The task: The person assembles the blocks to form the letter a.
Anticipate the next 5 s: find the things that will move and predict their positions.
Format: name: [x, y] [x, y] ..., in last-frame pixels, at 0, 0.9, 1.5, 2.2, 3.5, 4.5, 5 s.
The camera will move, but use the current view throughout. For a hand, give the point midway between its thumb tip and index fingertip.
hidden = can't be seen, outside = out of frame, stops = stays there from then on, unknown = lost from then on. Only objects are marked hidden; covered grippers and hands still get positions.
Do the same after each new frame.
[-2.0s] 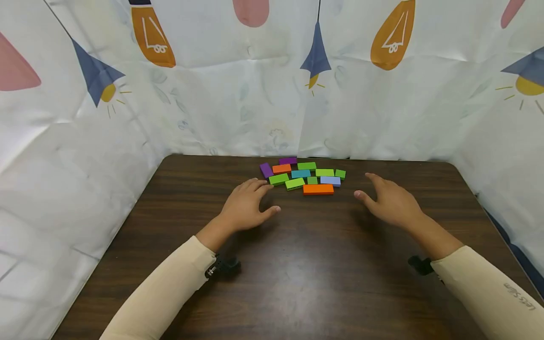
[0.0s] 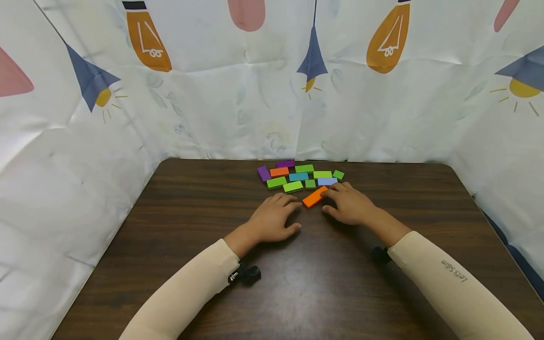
small green square block: [310, 183] [310, 183] [310, 183] [310, 183] [308, 184] [331, 185] [336, 201]
left hand: [294, 216] [307, 219] stops
right hand: [315, 203] [314, 205] [315, 204] [314, 194] [301, 188] [326, 188] [331, 205]

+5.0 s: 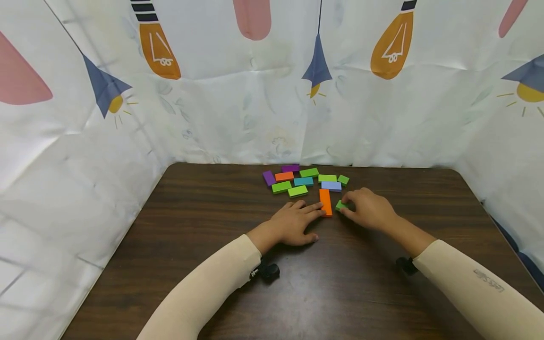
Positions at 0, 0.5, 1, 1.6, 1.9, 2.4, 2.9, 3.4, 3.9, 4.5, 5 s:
small green square block: [341, 206] [340, 216] [331, 221] [326, 220] [326, 221] [326, 222] [327, 221] [326, 221] [325, 220] stops
left hand: [316, 225] [315, 226] [316, 226] [316, 226] [316, 226] [316, 225] [315, 226] [316, 225] [315, 224] [311, 219] [300, 195]
right hand: [336, 210] [334, 221] [330, 226] [324, 223] [320, 211] [320, 212] [318, 211] stops

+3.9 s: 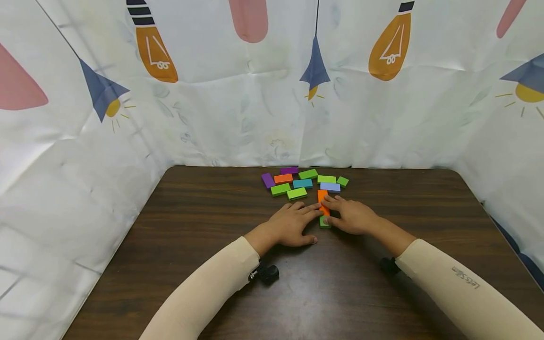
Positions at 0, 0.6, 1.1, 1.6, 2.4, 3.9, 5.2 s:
left hand: [314, 227] [310, 221] [299, 198] [299, 198] unknown

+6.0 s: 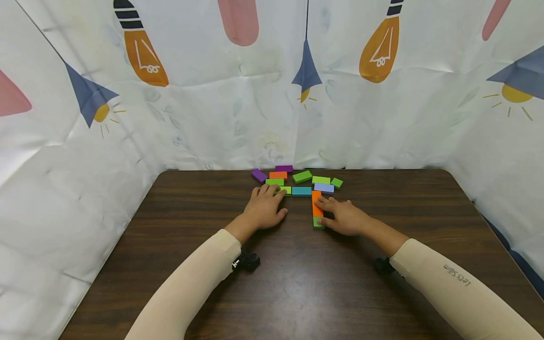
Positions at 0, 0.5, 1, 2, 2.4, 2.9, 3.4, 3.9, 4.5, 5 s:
green rectangular block: [275, 182] [275, 182] [280, 183] [265, 186] [259, 187] [249, 188] stops
short red-orange block: [278, 175] [278, 175] [280, 175] [263, 178] [258, 179] stops
violet block: [259, 176] [259, 176] [256, 173] [249, 175] [244, 176] stops
left hand: [278, 201] [277, 197] [277, 187] [260, 190] [267, 193] [278, 198] [279, 195] [273, 183] stops

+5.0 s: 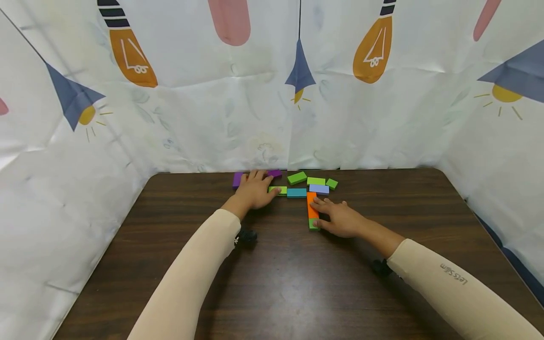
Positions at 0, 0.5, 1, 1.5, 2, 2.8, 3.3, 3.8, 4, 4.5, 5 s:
dark purple block: [275, 174] [270, 174] [266, 175] [260, 178] [261, 183] [261, 190] [258, 195] [275, 211] [281, 215] [292, 228] [302, 239]
left hand: [268, 183] [264, 181] [258, 181] [253, 187] [253, 191] [253, 197] [253, 198] [268, 214] [274, 219] [285, 233] [295, 246]

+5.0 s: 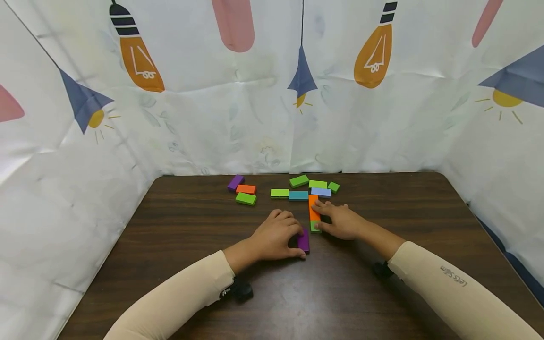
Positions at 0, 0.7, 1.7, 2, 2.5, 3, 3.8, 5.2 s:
green rectangular block: [246, 198] [246, 198] [246, 198] [246, 198] [246, 198] [246, 198] [249, 200] [254, 208]
dark purple block: [303, 241] [307, 244] [317, 244] stops
left hand: [297, 248] [299, 250] [308, 249] [309, 249] [309, 248] [288, 226] [244, 203] [247, 211]

